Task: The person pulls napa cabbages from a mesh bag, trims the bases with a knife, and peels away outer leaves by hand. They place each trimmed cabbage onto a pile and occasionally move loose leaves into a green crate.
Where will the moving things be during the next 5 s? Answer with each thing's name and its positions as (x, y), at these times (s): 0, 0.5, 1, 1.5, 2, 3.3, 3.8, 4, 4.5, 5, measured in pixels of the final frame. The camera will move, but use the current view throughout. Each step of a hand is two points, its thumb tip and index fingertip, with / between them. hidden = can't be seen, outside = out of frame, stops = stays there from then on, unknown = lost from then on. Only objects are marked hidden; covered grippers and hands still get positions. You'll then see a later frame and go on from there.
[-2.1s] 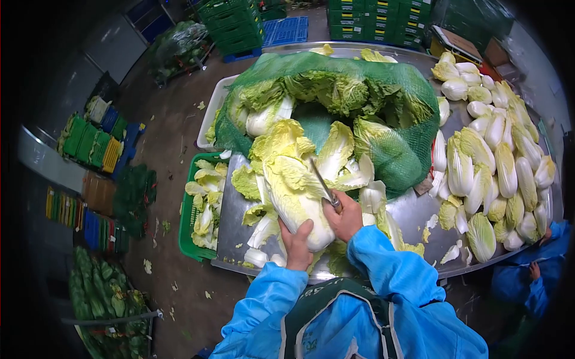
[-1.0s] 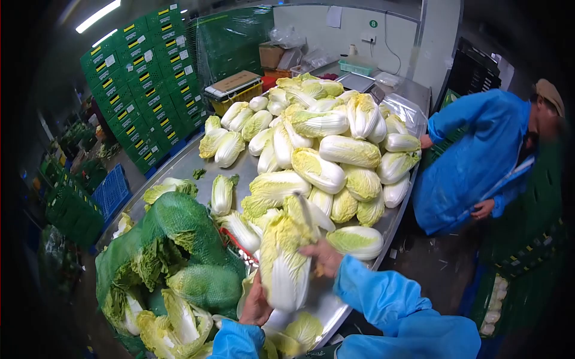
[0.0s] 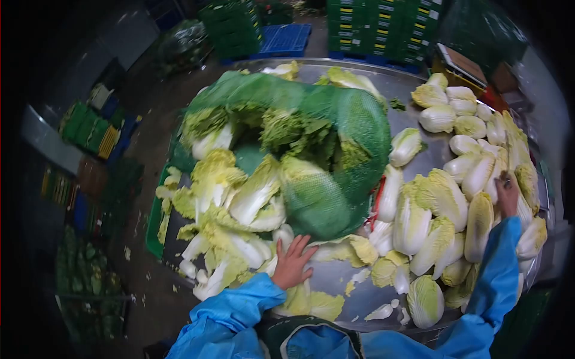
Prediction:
knife with wooden handle: (506, 175) (303, 161) (256, 217) (351, 202) (277, 206) (242, 265) (241, 256) (249, 258) (238, 248) (207, 229)
napa cabbage: (313, 193) (306, 192) (283, 216) (302, 225) (238, 233) (223, 261) (224, 260) (227, 260) (222, 261) (211, 251)
long white and green cabbage leaf: (235, 242) (189, 220) (184, 213) (179, 215) stops
pale yellow cabbage leaf: (343, 251) (271, 262) hidden hidden hidden hidden hidden hidden hidden hidden
left hand: (310, 269)/(314, 247) (233, 265)/(238, 253) (162, 195)/(160, 185) (269, 237)/(259, 203) (201, 261)/(188, 240) (212, 278)/(201, 250) (209, 272)/(201, 244) (209, 271)/(201, 244) (203, 276)/(193, 250) (183, 249)/(182, 230)
right hand: (497, 183)/(502, 175) (293, 169)/(308, 164) (261, 227)/(264, 209) (337, 216)/(340, 218) (259, 227)/(267, 217) (244, 277)/(251, 274) (245, 273)/(250, 266) (250, 269)/(255, 263) (234, 259)/(235, 258) (202, 247)/(212, 238)

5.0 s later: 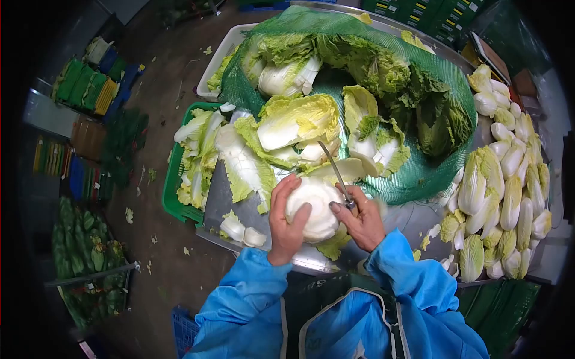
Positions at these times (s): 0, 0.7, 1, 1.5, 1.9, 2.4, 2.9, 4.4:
knife with wooden handle: (339, 180) (310, 176) (317, 183) (325, 201) (268, 176) (312, 182) (349, 166) (365, 171)
napa cabbage: (313, 209) (302, 213) (306, 223) (272, 220) (262, 212) (294, 206) (288, 224) (335, 201)
left hand: (309, 211)/(296, 183) (283, 210)/(268, 183) (315, 239)/(286, 205) (235, 219)/(232, 206) (257, 233)/(242, 212) (299, 212)/(277, 205) (248, 220)/(282, 200) (295, 218)/(325, 204)
right hand: (336, 205)/(340, 191) (302, 195)/(307, 178) (307, 192)/(317, 184) (323, 213)/(322, 219) (271, 209)/(279, 170) (315, 200)/(323, 198) (340, 174)/(348, 169) (360, 191)/(346, 194)

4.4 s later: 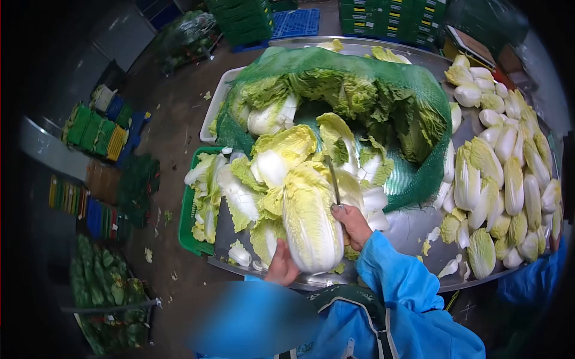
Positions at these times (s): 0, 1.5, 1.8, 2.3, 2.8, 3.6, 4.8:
knife with wooden handle: (335, 188) (386, 212) (412, 206) (438, 188) (463, 223) (501, 227) hidden
napa cabbage: (312, 218) (353, 207) (383, 205) (384, 214) (449, 202) (498, 203) hidden
pale yellow cabbage leaf: hidden hidden hidden hidden hidden (432, 194) (372, 216)
left hand: (277, 235)/(306, 222) (343, 226)/(349, 211) (382, 226)/(372, 202) (363, 221)/(375, 211) (433, 214)/(430, 198) (472, 213)/(469, 204) (350, 234)/(341, 210)
right hand: (331, 206)/(323, 211) (374, 225)/(378, 210) (404, 219)/(407, 208) (433, 203)/(431, 206) (455, 240)/(462, 219) (496, 231)/(485, 217) (511, 207)/(509, 207)

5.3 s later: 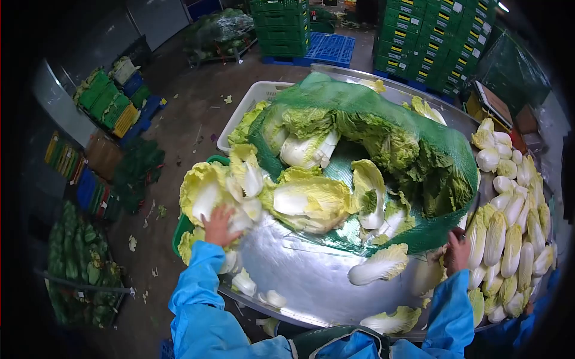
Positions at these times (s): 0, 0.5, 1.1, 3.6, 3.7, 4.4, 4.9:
knife with wooden handle: hidden (424, 229) (352, 155) (409, 283) (409, 283) (416, 275) (342, 288)
napa cabbage: (307, 141) (311, 140) (319, 147) (326, 275) (302, 279) (342, 276) (307, 270)
left hand: (243, 235)/(238, 212) (302, 141)/(285, 134) (319, 155)/(295, 152) (300, 278)/(290, 269) (272, 275)/(265, 266) (338, 302)/(343, 261) (303, 295)/(301, 258)
right hand: (453, 234)/(455, 231) (407, 218)/(406, 212) (337, 163)/(343, 158) (518, 300)/(518, 303) (531, 297)/(532, 298) (411, 292)/(419, 287) (342, 293)/(346, 289)

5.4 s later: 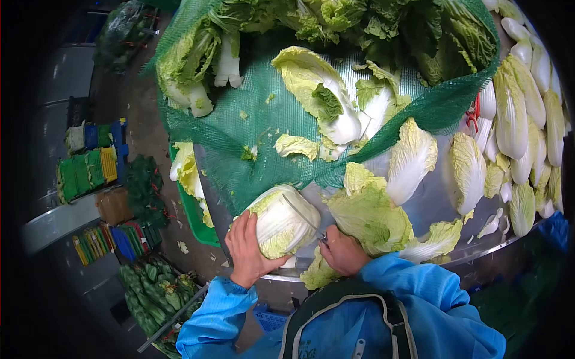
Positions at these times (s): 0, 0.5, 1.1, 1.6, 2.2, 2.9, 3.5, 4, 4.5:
knife with wooden handle: (307, 222) (308, 217) (278, 192) (275, 179) (288, 246) (341, 222) (284, 200) (283, 186) (290, 171)
napa cabbage: (280, 223) (269, 213) (258, 228) (242, 266) (251, 254) (274, 233) (262, 212) stops
left hand: (286, 255)/(254, 216) (266, 243)/(241, 196) (269, 269)/(227, 220) (227, 278)/(196, 253) (239, 270)/(252, 253) (282, 256)/(263, 208) (263, 221)/(236, 190) (259, 215)/(239, 184) (254, 223)/(234, 189)
right hand: (319, 245)/(330, 238) (308, 226)/(316, 218) (294, 235)/(288, 207) (261, 195)/(278, 178) (279, 267)/(291, 266) (333, 236)/(341, 224) (304, 225)/(313, 216) (305, 207)/(309, 200) (306, 189)/(306, 180)

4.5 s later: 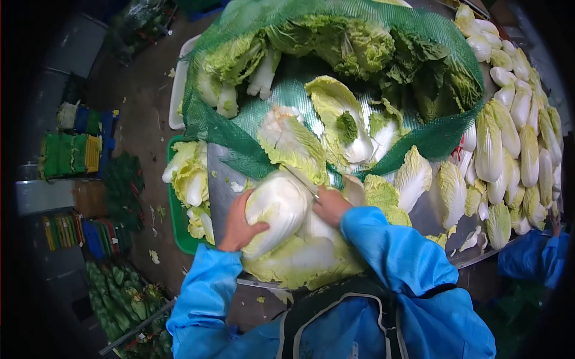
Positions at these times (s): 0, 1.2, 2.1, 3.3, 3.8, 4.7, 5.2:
knife with wooden handle: (304, 182) (270, 202) (356, 218) (403, 167) (373, 231) (422, 226) (506, 251)
napa cabbage: (274, 213) (270, 253) (269, 260) (252, 246) (316, 241) (293, 224) (529, 192)
left hand: (269, 225)/(252, 191) (260, 257)/(232, 230) (257, 265)/(241, 233) (254, 272)/(289, 261) (307, 268)/(314, 234) (268, 256)/(295, 219) (519, 247)/(510, 193)
right hand: (318, 200)/(317, 192) (276, 240)/(289, 215) (351, 254)/(352, 233) (375, 211)/(382, 171) (345, 256)/(364, 207) (401, 234)/(396, 211) (520, 238)/(509, 229)

